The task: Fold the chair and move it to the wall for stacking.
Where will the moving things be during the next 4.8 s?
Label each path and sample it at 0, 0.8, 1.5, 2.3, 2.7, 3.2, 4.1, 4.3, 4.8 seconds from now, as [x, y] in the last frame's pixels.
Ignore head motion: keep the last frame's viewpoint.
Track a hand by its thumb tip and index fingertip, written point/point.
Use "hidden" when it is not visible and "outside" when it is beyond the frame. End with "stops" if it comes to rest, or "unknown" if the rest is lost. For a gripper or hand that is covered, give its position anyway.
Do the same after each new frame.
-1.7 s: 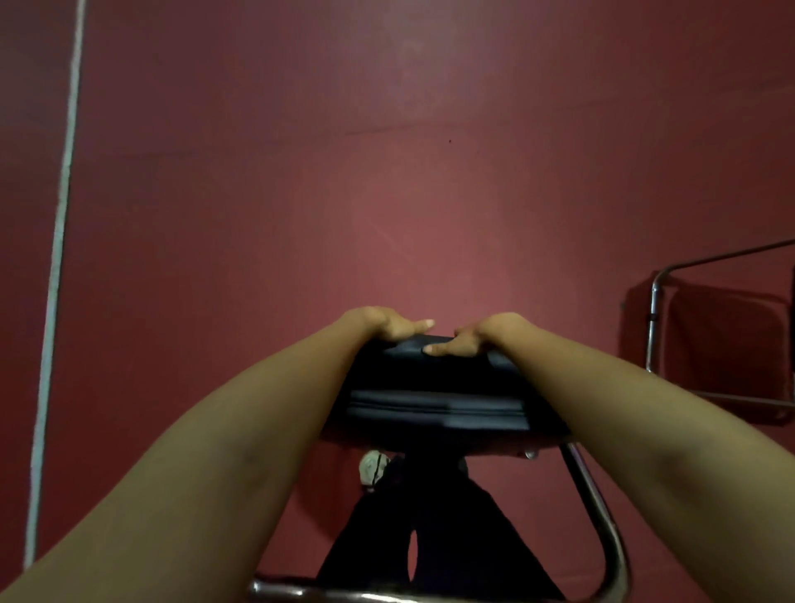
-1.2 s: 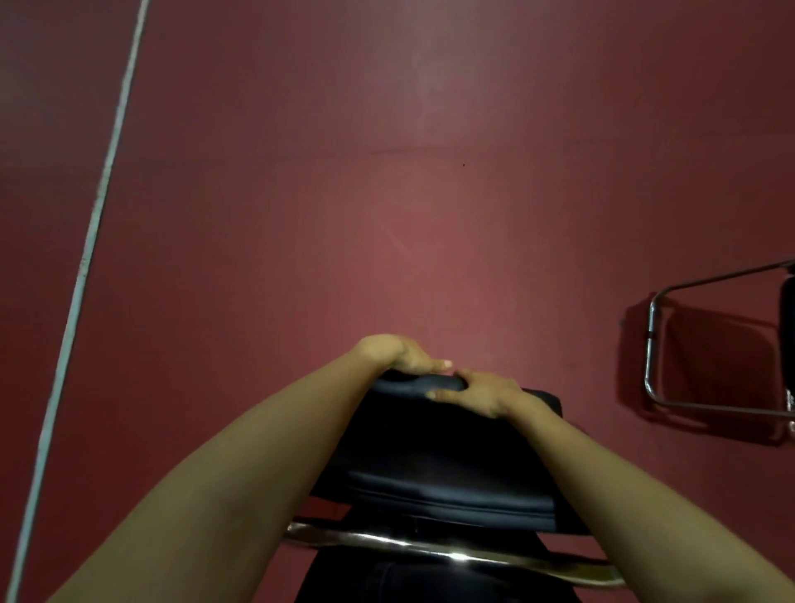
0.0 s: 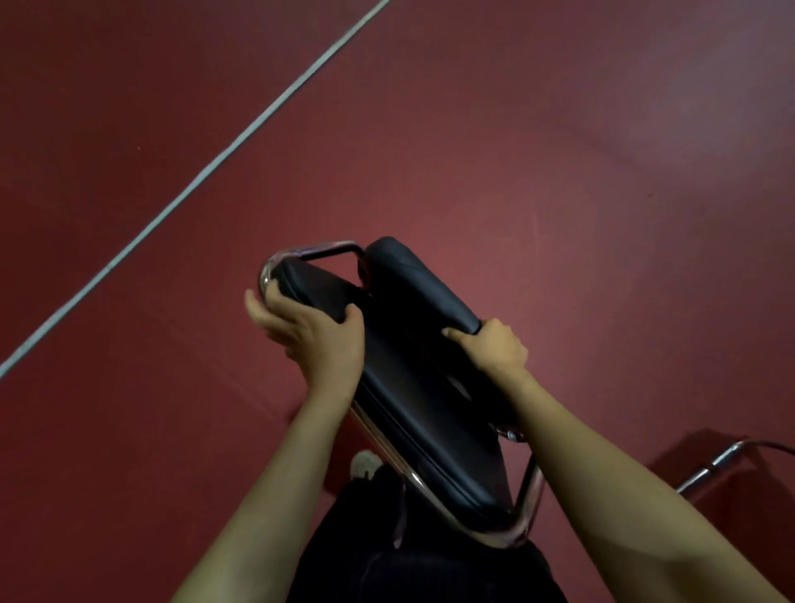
black padded folding chair with chrome frame: [407, 379] [407, 384] outside outside hidden hidden hidden hidden hidden
left hand: [351, 305]/[279, 281] [378, 367]/[324, 373] outside unknown
right hand: [445, 329]/[476, 338] [453, 346]/[455, 328] [205, 581]/[202, 557] outside unknown

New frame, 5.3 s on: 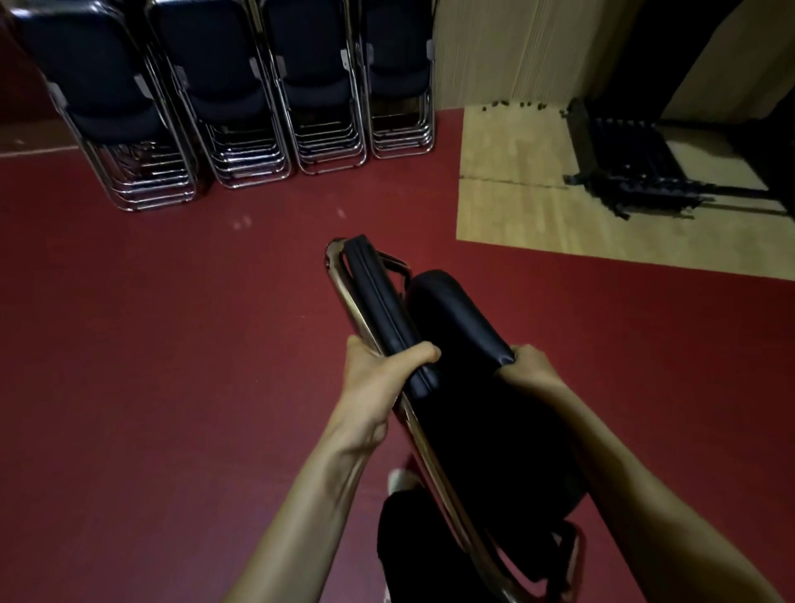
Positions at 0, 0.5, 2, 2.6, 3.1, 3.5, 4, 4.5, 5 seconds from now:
black padded folding chair with chrome frame: [457, 410] [354, 205] [392, 33] [412, 20] [424, 16] outside outside stops
left hand: [435, 354]/[414, 341] [328, 135]/[316, 145] [384, 2]/[378, 6] outside/[401, 14] outside/[416, 10] outside/[409, 14] outside/[406, 16] outside outside
right hand: [500, 370]/[498, 368] [387, 192]/[388, 200] [398, 29]/[400, 39] [411, 36]/[406, 39] [419, 33]/[411, 35] outside/[426, 3] [438, 8]/[427, 3] [427, 6]/outside [423, 3]/outside

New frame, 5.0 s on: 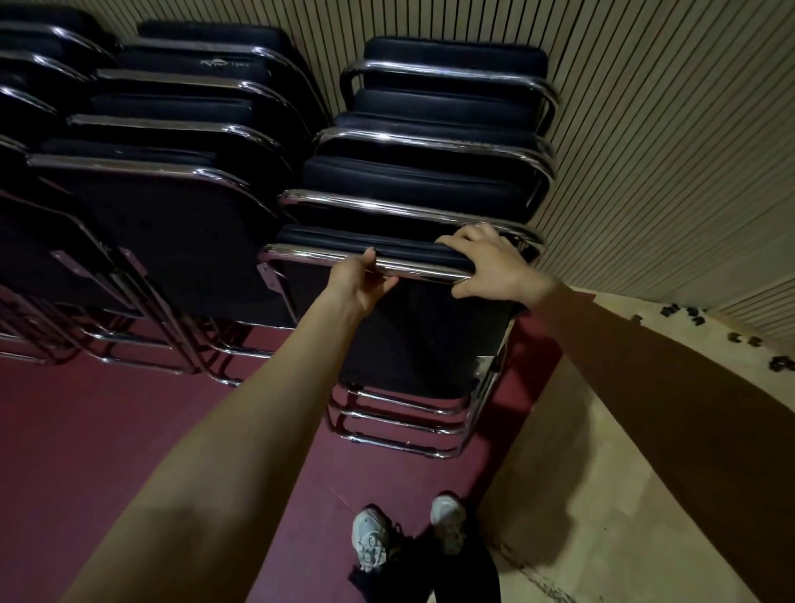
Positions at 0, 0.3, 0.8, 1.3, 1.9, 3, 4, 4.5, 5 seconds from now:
black padded folding chair with chrome frame: [404, 326] [405, 336] [358, 419] outside hidden hidden hidden hidden hidden
left hand: [377, 257]/[384, 258] [374, 269]/[380, 270] [202, 352]/[214, 334] outside unknown
right hand: [450, 291]/[440, 234] [448, 294]/[441, 236] [285, 332]/[285, 286] outside unknown

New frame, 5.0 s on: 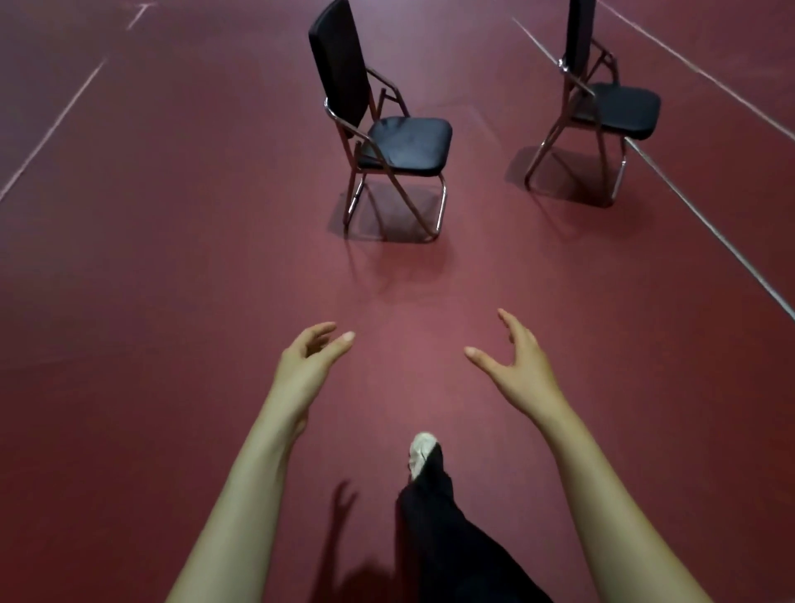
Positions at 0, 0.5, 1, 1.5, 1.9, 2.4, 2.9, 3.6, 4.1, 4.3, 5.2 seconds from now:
black padded folding chair with chrome frame: [388, 137] [388, 137] [388, 137] [388, 137] [388, 137] [388, 137] [388, 137] [396, 161] [392, 149] [387, 138] [336, 91]
left hand: [353, 339]/[344, 327] [347, 131]/[339, 131] [345, 28]/[343, 28] [352, 17]/[352, 19] [374, 22]/[381, 29] [404, 57]/[418, 64] [443, 98]/[456, 104] [452, 152]/[450, 156] [444, 139]/[439, 142] [435, 126]/[433, 130] [381, 67]/[387, 73]
right hand: [466, 352]/[495, 314] [404, 153]/[426, 133] [368, 69]/[385, 66] [352, 40]/[364, 46] [372, 48]/[385, 58] [399, 76]/[411, 88] [434, 115]/[442, 126] [444, 152]/[449, 167] [438, 135]/[444, 155] [428, 120]/[436, 140] [366, 64]/[377, 85]

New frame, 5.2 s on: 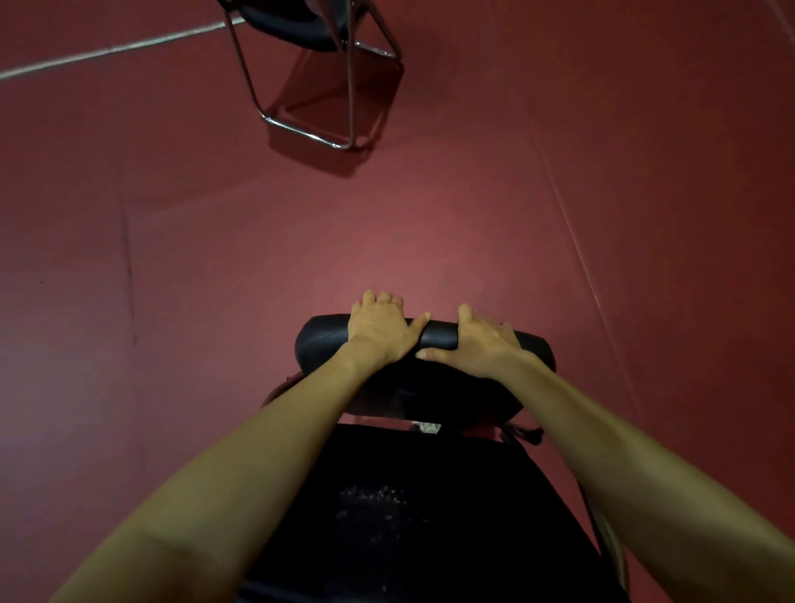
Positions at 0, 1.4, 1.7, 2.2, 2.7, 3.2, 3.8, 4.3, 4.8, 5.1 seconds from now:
black padded folding chair with chrome frame: [425, 441] [417, 470] [415, 450] [423, 426] [583, 335] outside outside outside outside outside
left hand: [425, 311]/[391, 306] [315, 526]/[242, 519] [403, 508]/[331, 557] [420, 461]/[363, 497] [690, 296]/[640, 267] outside outside outside outside outside
right hand: [418, 353]/[459, 323] [398, 432]/[438, 396] [433, 432]/[442, 383] [441, 394]/[445, 367] [634, 326]/[648, 322] outside outside outside outside outside

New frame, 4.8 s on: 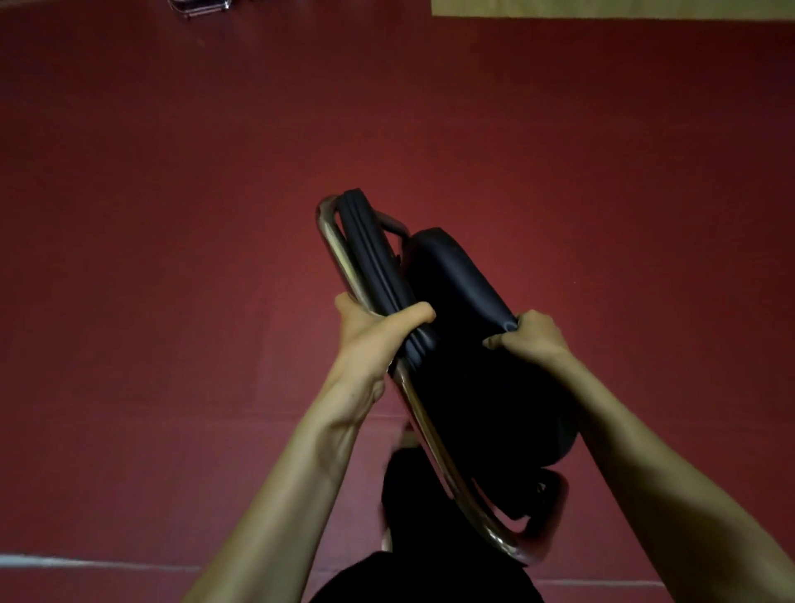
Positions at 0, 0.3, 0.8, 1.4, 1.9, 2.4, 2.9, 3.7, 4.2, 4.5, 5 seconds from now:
black padded folding chair with chrome frame: [450, 367] [400, 191] [351, 45] outside outside outside outside outside outside outside outside
left hand: [429, 308]/[381, 291] [378, 120]/[342, 119] outside outside outside outside outside outside outside outside outside
right hand: [482, 344]/[504, 343] [428, 190]/[447, 192] [376, 53]/[396, 58] outside outside outside outside outside outside outside outside

